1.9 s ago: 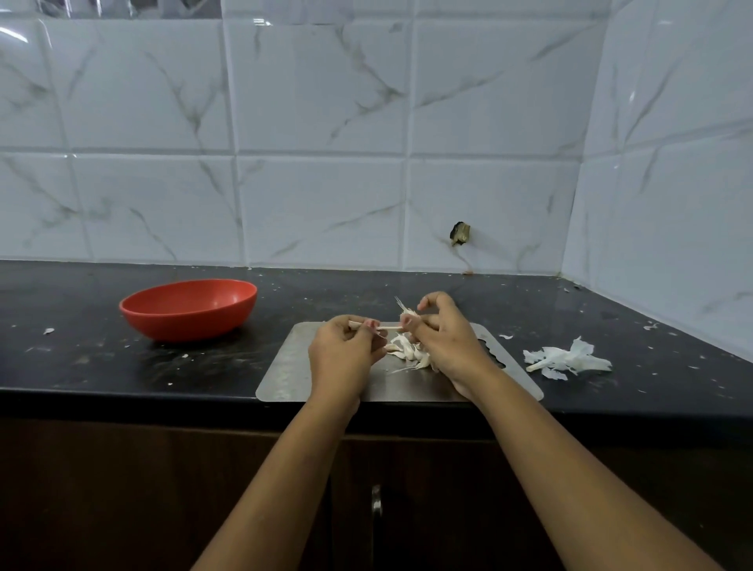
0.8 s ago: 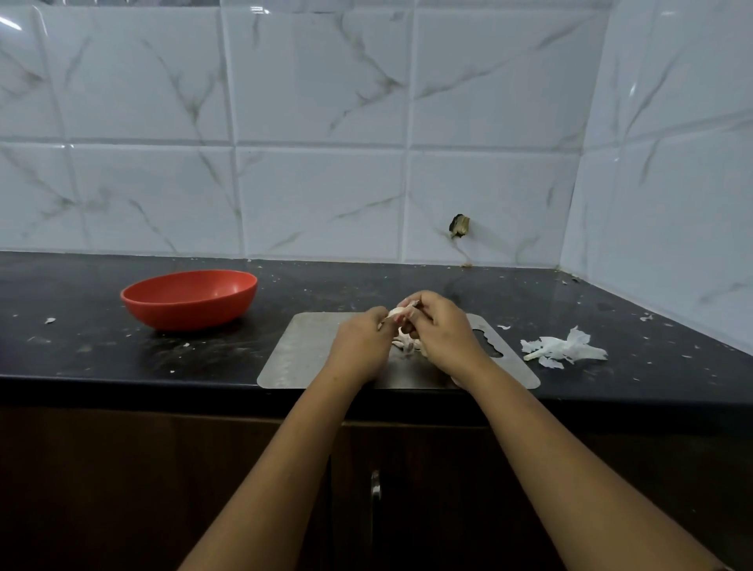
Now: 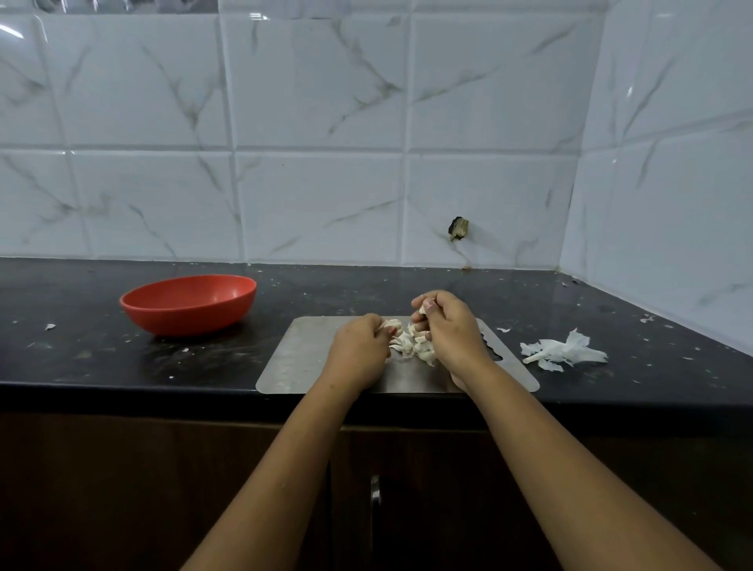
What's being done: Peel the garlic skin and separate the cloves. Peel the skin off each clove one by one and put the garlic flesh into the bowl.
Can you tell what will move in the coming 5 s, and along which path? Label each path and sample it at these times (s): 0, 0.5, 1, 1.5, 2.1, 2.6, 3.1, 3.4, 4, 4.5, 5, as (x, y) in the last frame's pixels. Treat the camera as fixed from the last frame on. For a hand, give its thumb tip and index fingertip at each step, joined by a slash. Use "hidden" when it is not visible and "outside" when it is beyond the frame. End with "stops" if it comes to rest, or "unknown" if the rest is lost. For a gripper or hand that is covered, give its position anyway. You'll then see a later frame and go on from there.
garlic bulb root base: (425, 308) (432, 303) (443, 310) (570, 330) (599, 362) stops
small cluster of garlic cloves: hidden hidden hidden hidden hidden hidden hidden hidden (376, 326) (364, 319) (360, 320)
left hand: (386, 320)/(387, 337) (355, 314)/(375, 327) (406, 266)/(420, 310) (566, 322)/(560, 336) (430, 308)/(437, 309) (379, 356)/(369, 315) (380, 354)/(363, 314) (380, 354)/(368, 315) (372, 337)/(366, 306) (363, 328)/(369, 317) (361, 325)/(355, 320)
right hand: (431, 301)/(413, 306) (437, 298)/(422, 298) (448, 304)/(436, 306) (578, 325)/(563, 331) (492, 321)/(481, 319) (417, 348)/(403, 342) (427, 345)/(409, 335) (421, 341)/(406, 343) (374, 323)/(372, 323) (360, 325)/(362, 328) (362, 322)/(369, 334)

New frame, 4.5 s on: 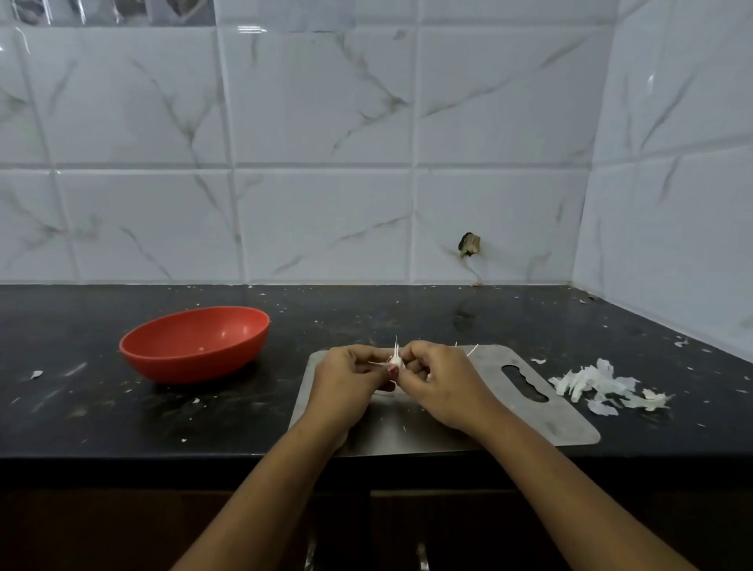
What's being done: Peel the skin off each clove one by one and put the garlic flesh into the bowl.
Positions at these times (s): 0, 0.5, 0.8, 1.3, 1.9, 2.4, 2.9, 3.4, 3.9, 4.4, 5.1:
pile of garlic cloves: (434, 378) (434, 378) (434, 378) (434, 378) (434, 378) (434, 378) (428, 384) (416, 388) stops
left hand: (395, 371)/(402, 358) (392, 366)/(386, 361) (388, 370)/(390, 370) (389, 368)/(392, 381) (369, 369)/(382, 371) (376, 372)/(391, 362) (379, 367)/(387, 360) (349, 364)/(361, 351) (409, 372)/(417, 360) (384, 370)/(387, 374) (401, 376)/(404, 360)
right hand: (391, 366)/(393, 370) (393, 362)/(401, 377) (396, 361)/(397, 373) (396, 370)/(398, 377) (393, 365)/(391, 370) (445, 371)/(441, 358) (436, 387)/(432, 384) (417, 369)/(414, 366) (407, 370)/(405, 369) (416, 372)/(403, 371) (414, 367)/(391, 367)

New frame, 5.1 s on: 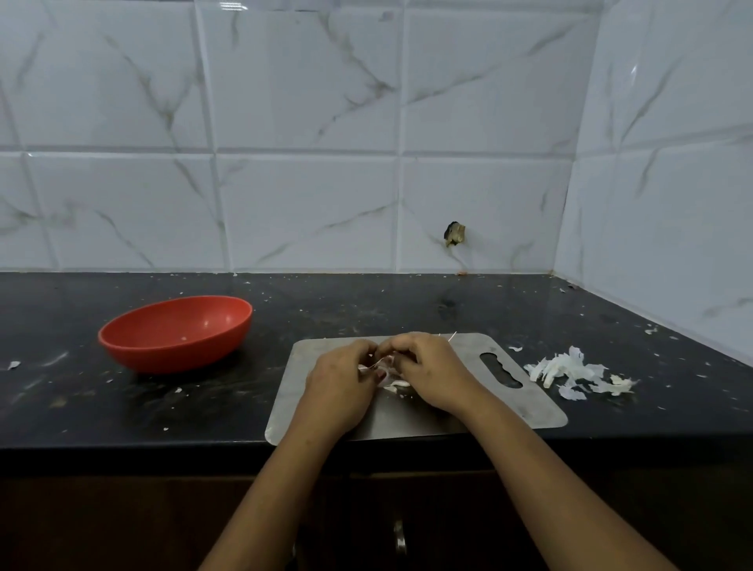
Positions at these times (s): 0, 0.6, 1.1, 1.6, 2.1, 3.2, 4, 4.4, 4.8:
pile of garlic cloves: (394, 381) (394, 381) (394, 381) (394, 378) (425, 362) (396, 361) (412, 366) (410, 373) (401, 370)
left hand: (382, 365)/(385, 349) (362, 357)/(366, 330) (372, 347)/(381, 351) (371, 359)/(387, 342) (401, 372)/(412, 360) (382, 341)/(378, 316) (410, 362)/(402, 356) (397, 358)/(393, 356) (375, 350)/(386, 342)
right hand: (395, 355)/(373, 356) (396, 355)/(386, 340) (388, 346)/(385, 330) (413, 378)/(396, 371) (480, 326)/(489, 311) (418, 349)/(390, 346) (418, 345)/(402, 346) (433, 363)/(391, 359) (425, 363)/(382, 363)

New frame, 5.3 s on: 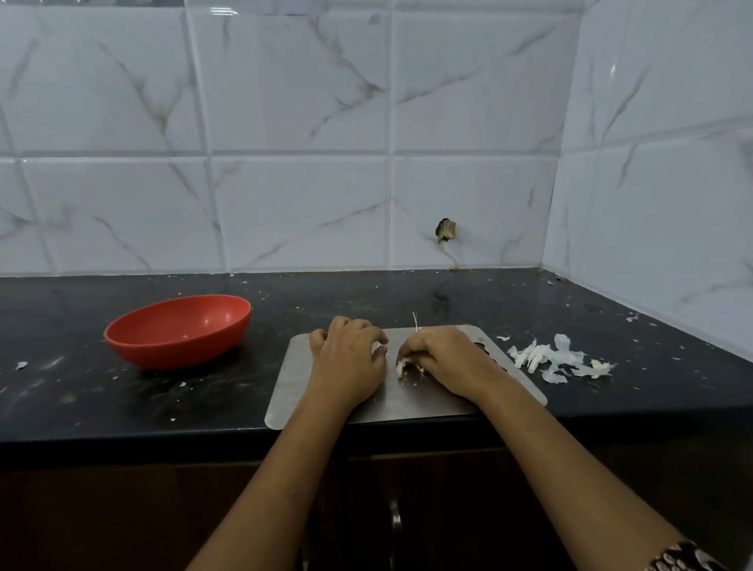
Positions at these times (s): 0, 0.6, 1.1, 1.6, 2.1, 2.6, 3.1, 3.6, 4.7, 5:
pile of garlic cloves: (401, 365) (415, 359) (427, 355) (427, 355) (427, 355) (427, 355) (418, 361) (401, 369) (408, 366) (408, 366)
left hand: (383, 340)/(387, 335) (385, 333)/(388, 342) (360, 329)/(366, 327) (405, 344)/(403, 349) (399, 343)/(400, 348) (373, 342)/(382, 342) (407, 354)/(417, 352) (391, 353)/(398, 339) (401, 326)/(399, 336) (401, 324)/(399, 340)
right hand: (410, 356)/(396, 357) (396, 326)/(385, 329) (408, 325)/(402, 326) (404, 329)/(392, 329) (475, 313)/(464, 316) (537, 329)/(521, 328) (426, 361)/(416, 356) (409, 350)/(396, 342) (404, 330)/(402, 323) (407, 324)/(402, 315)

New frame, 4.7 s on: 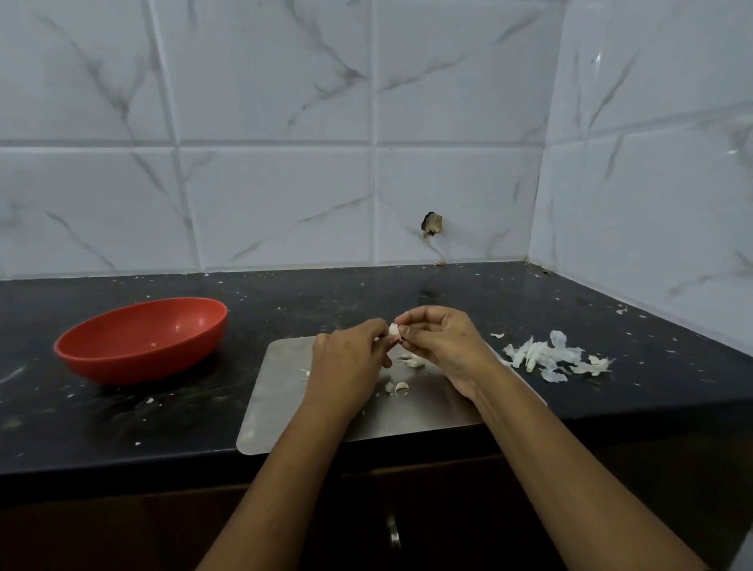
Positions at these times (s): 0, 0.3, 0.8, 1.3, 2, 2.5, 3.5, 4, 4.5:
pile of garlic cloves: (404, 373) (404, 373) (404, 373) (404, 373) (404, 373) (404, 373) (412, 363) (399, 363) (389, 357)
small white garlic piece: (394, 332) (397, 324) (397, 334) (399, 333) (421, 315) (533, 324) hidden hidden hidden
left hand: (393, 327)/(390, 338) (394, 325)/(392, 342) (386, 325)/(389, 344) (388, 323)/(392, 350) (381, 332)/(379, 336) (391, 334)/(390, 342) (426, 374)/(399, 347) (371, 343)/(370, 343) (361, 335)/(367, 329)
right hand: (397, 331)/(394, 324) (399, 325)/(394, 315) (387, 333)/(389, 350) (390, 329)/(406, 355) (415, 312)/(412, 341) (541, 325)/(517, 329) (417, 348)/(397, 347) (421, 349)/(383, 352) (401, 349)/(388, 353)

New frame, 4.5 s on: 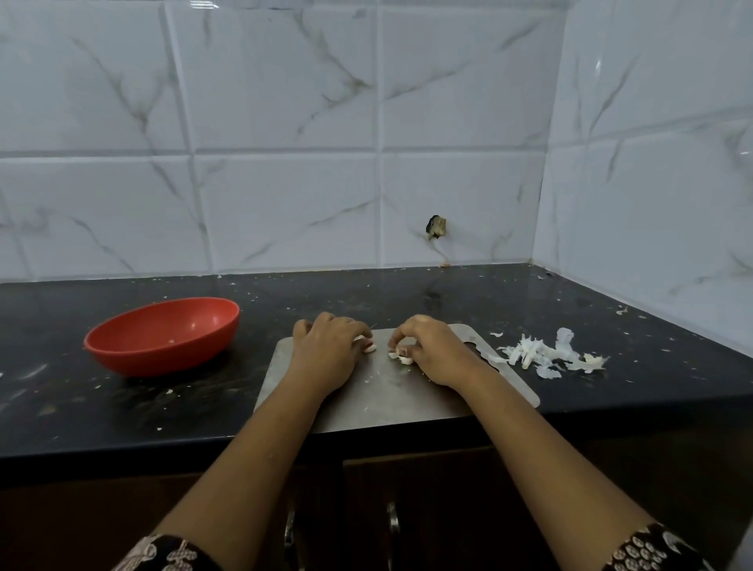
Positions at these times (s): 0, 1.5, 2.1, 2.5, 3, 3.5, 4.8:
pile of garlic cloves: (388, 352) (329, 363) stops
single garlic clove: hidden (404, 329) (424, 329) (402, 349) (409, 354) (409, 351) (414, 345)
left hand: (365, 333)/(370, 328) (400, 314)/(399, 315) (423, 325)/(436, 328) (400, 343)/(409, 352) (405, 345)/(415, 352) (398, 345)/(411, 346) (410, 345)/(411, 345)
right hand: (402, 347)/(390, 351) (410, 322)/(402, 328) (538, 326)/(521, 326) (474, 354)/(455, 352) (488, 358)/(482, 363) (503, 335)/(479, 326) (421, 332)/(417, 336)

